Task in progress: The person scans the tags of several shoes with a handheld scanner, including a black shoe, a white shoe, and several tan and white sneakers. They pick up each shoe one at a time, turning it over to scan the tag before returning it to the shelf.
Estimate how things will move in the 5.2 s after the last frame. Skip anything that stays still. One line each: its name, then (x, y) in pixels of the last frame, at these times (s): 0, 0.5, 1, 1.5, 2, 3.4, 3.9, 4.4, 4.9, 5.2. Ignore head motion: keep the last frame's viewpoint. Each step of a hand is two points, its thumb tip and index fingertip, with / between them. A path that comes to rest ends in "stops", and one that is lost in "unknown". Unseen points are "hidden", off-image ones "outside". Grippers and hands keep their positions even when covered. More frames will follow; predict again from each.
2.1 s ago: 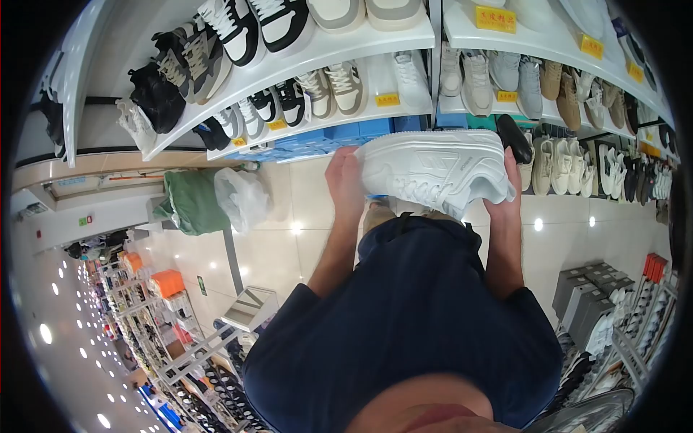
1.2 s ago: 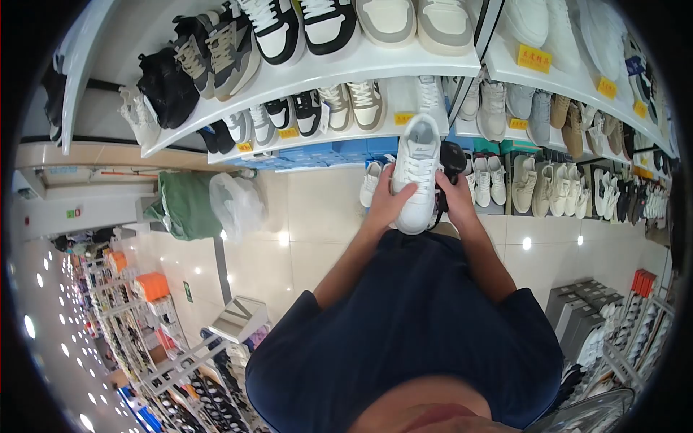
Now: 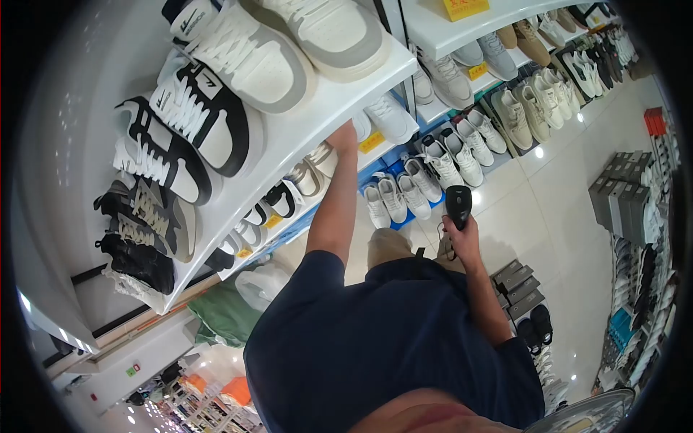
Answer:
black handheld barcode scanner: (458, 205) (466, 193) (496, 177) (544, 175) (510, 280) (652, 226) (664, 146) hidden hidden hidden
left hand: (352, 105)/(324, 100) (358, 102)/(326, 97) (413, 191)/(384, 183) (467, 215)/(461, 209) (473, 274)/(469, 265) (631, 207)/(627, 199) (634, 129)/(629, 124) (612, 82)/(608, 85) (596, 57)/(594, 60) (575, 31)/(574, 35)
right hand: (445, 219)/(450, 217) (456, 207)/(460, 206) (488, 194)/(490, 191) (538, 196)/(539, 184) (510, 302)/(514, 282) (647, 234)/(647, 233) (662, 154)/(662, 150) (653, 107)/(652, 102) unknown

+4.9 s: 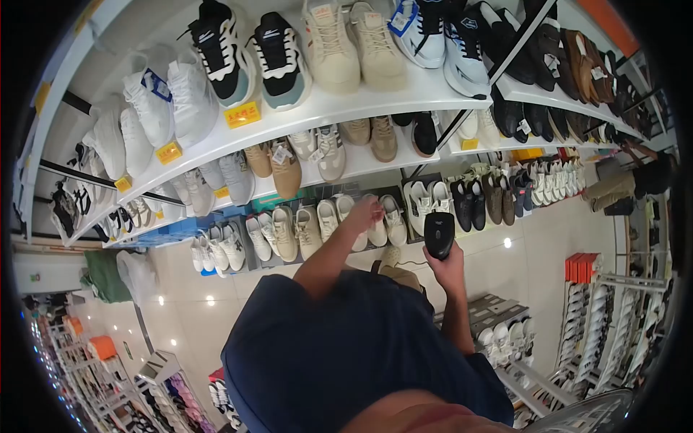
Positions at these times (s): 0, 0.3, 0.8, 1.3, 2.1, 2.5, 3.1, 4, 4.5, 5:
black handheld barcode scanner: (439, 234) (465, 227) (471, 218) (469, 210) (463, 195) (480, 187) (473, 232) (494, 208) (512, 196) (499, 185)
tan sneaker with orange stripe and hang tag: (383, 137) (383, 137) (388, 138) (392, 139) (402, 199) (418, 230) (392, 255) (423, 228) (445, 221) (438, 217)
left hand: (373, 197)/(378, 200) (381, 161)/(384, 165) (388, 143)/(388, 149) (395, 142)/(393, 147) (393, 234)/(387, 228) (374, 269)/(380, 250) (335, 275)/(346, 253) (376, 256)/(372, 228) (374, 228)/(396, 223) (369, 231)/(396, 219)
right hand: (425, 249)/(434, 238) (455, 241)/(461, 232) (463, 232)/(468, 223) (462, 224)/(466, 216) (455, 208)/(459, 205) (479, 198)/(468, 177) (463, 249)/(455, 217) (485, 217)/(471, 195) (504, 222)/(489, 181) (498, 200)/(475, 181)

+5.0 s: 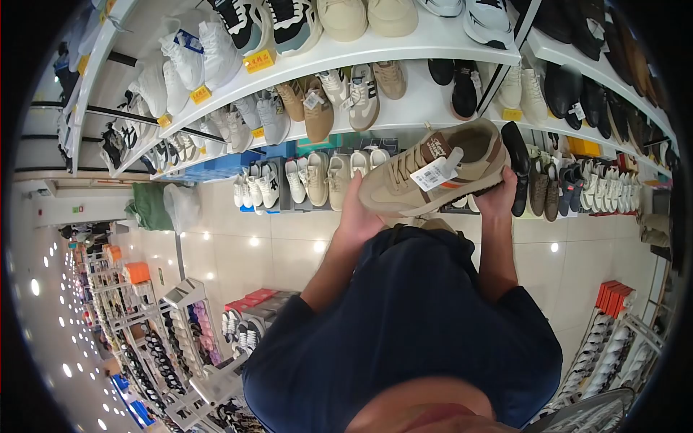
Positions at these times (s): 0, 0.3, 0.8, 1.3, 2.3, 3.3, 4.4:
black handheld barcode scanner: (515, 149) (518, 144) (512, 140) (512, 136) (490, 141) (490, 177) (495, 166)
tan sneaker with orange stripe and hang tag: (435, 171) (445, 165) (443, 160) (443, 161) (430, 172) (422, 105) (415, 93)
left hand: (355, 171)/(390, 165) (371, 170)/(403, 163) unknown
right hand: (511, 166)/(489, 141) (514, 154)/(491, 134) (510, 146)/(488, 129) (506, 141)/(489, 130) (486, 141)/(471, 137) (480, 184)/(480, 185) (486, 176)/(486, 178)

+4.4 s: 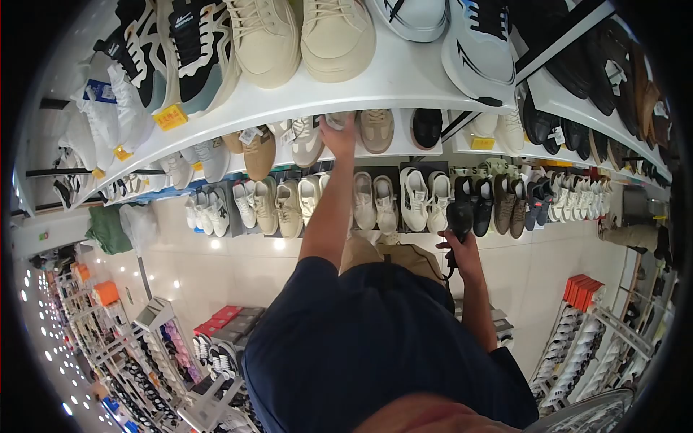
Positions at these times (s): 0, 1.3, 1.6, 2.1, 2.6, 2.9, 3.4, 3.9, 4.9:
black handheld barcode scanner: (459, 219) (417, 199) (396, 214) (421, 252) (349, 348) (348, 347) (311, 373) (392, 276) (397, 252)
tan sneaker with orange stripe: (337, 120) (322, 256) (294, 295) (280, 297) (237, 340) (228, 344) (217, 351) (235, 312) (240, 324)
left hand: (350, 115)/(321, 114) (333, 282)/(333, 243) (306, 293)/(323, 262) (254, 259)/(276, 243) (251, 250)/(270, 245) (240, 249)/(254, 243) (244, 247)/(258, 241) (232, 254)/(260, 244) (224, 304)/(251, 261)
right hand: (448, 232)/(447, 230) (390, 225)/(399, 190) (369, 248)/(381, 209) (387, 258)/(402, 233) (304, 359)/(327, 299) (307, 364)/(334, 295) (276, 375)/(286, 325) (369, 293)/(372, 244) (396, 267)/(370, 253)

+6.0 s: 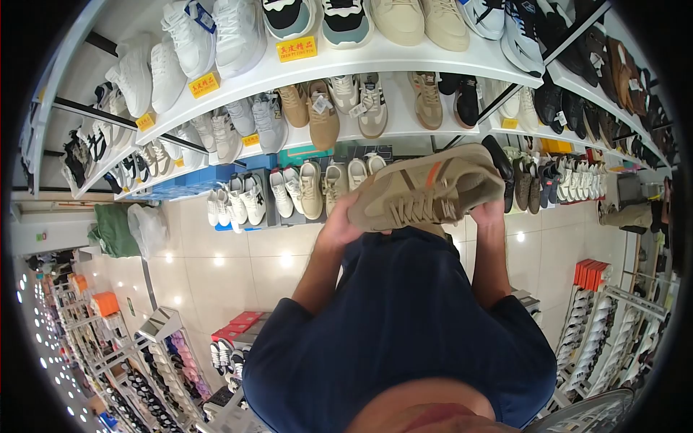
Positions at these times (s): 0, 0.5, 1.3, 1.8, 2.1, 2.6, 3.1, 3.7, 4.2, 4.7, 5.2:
black handheld barcode scanner: (498, 160) (481, 158) (460, 169) (475, 174) (470, 172) (468, 170) (467, 163) (471, 165) (480, 150) (509, 159) (509, 187)
tan sneaker with orange stripe: (428, 191) (434, 180) (414, 99) (404, 104) (404, 101) (403, 95) stops
cream sneaker with black stripes: (370, 106) (370, 106) (370, 106) (370, 106) (370, 106) (370, 106) (373, 119) (380, 126) (409, 182) (452, 185) (426, 200)
left hand: (353, 190)/(378, 175) (419, 211)/(405, 173) (425, 93)/(406, 72) (409, 82)/(403, 74) (408, 83)/(401, 76) (414, 92)/(405, 85) (372, 125)/(368, 130) (382, 152)/(377, 154) (400, 219)/(396, 218) (402, 206)/(399, 192) (354, 211)/(366, 192)
right hand: (493, 167)/(475, 157) (472, 160)/(462, 154) (453, 179)/(450, 180) (468, 184)/(465, 186) (464, 183)/(461, 184) (460, 182)/(459, 183) (461, 177)/(458, 178) (464, 178)/(462, 181) (471, 163)/(469, 165) (498, 177)/(500, 154) (476, 205)/(491, 170)

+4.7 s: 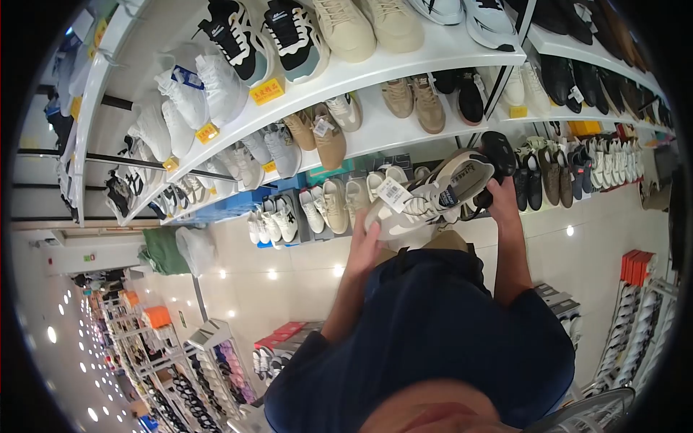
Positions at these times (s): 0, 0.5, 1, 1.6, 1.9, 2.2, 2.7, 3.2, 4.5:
black handheld barcode scanner: (498, 155) (486, 190) (440, 183) (409, 197) (395, 208) (395, 194) (398, 159) (396, 185) (390, 186)
cream sneaker with black stripes: (431, 195) (393, 214) (353, 216) (352, 222) (344, 223) (345, 220) (354, 228) (319, 190) (316, 196)
left hand: (379, 221)/(380, 207) (325, 231)/(339, 212) (290, 225)/(309, 211) (308, 229)/(334, 223) (303, 228)/(326, 221) (300, 235)/(330, 222) (325, 263)/(352, 230) (342, 221)/(329, 196) (328, 219)/(319, 199)
right hand: (486, 178)/(488, 151) (449, 215)/(466, 173) (410, 197)/(422, 175) (373, 218)/(399, 178) (355, 229)/(377, 193) (359, 217)/(381, 179) (378, 178)/(384, 155) (381, 205)/(387, 194) (374, 217)/(379, 176)

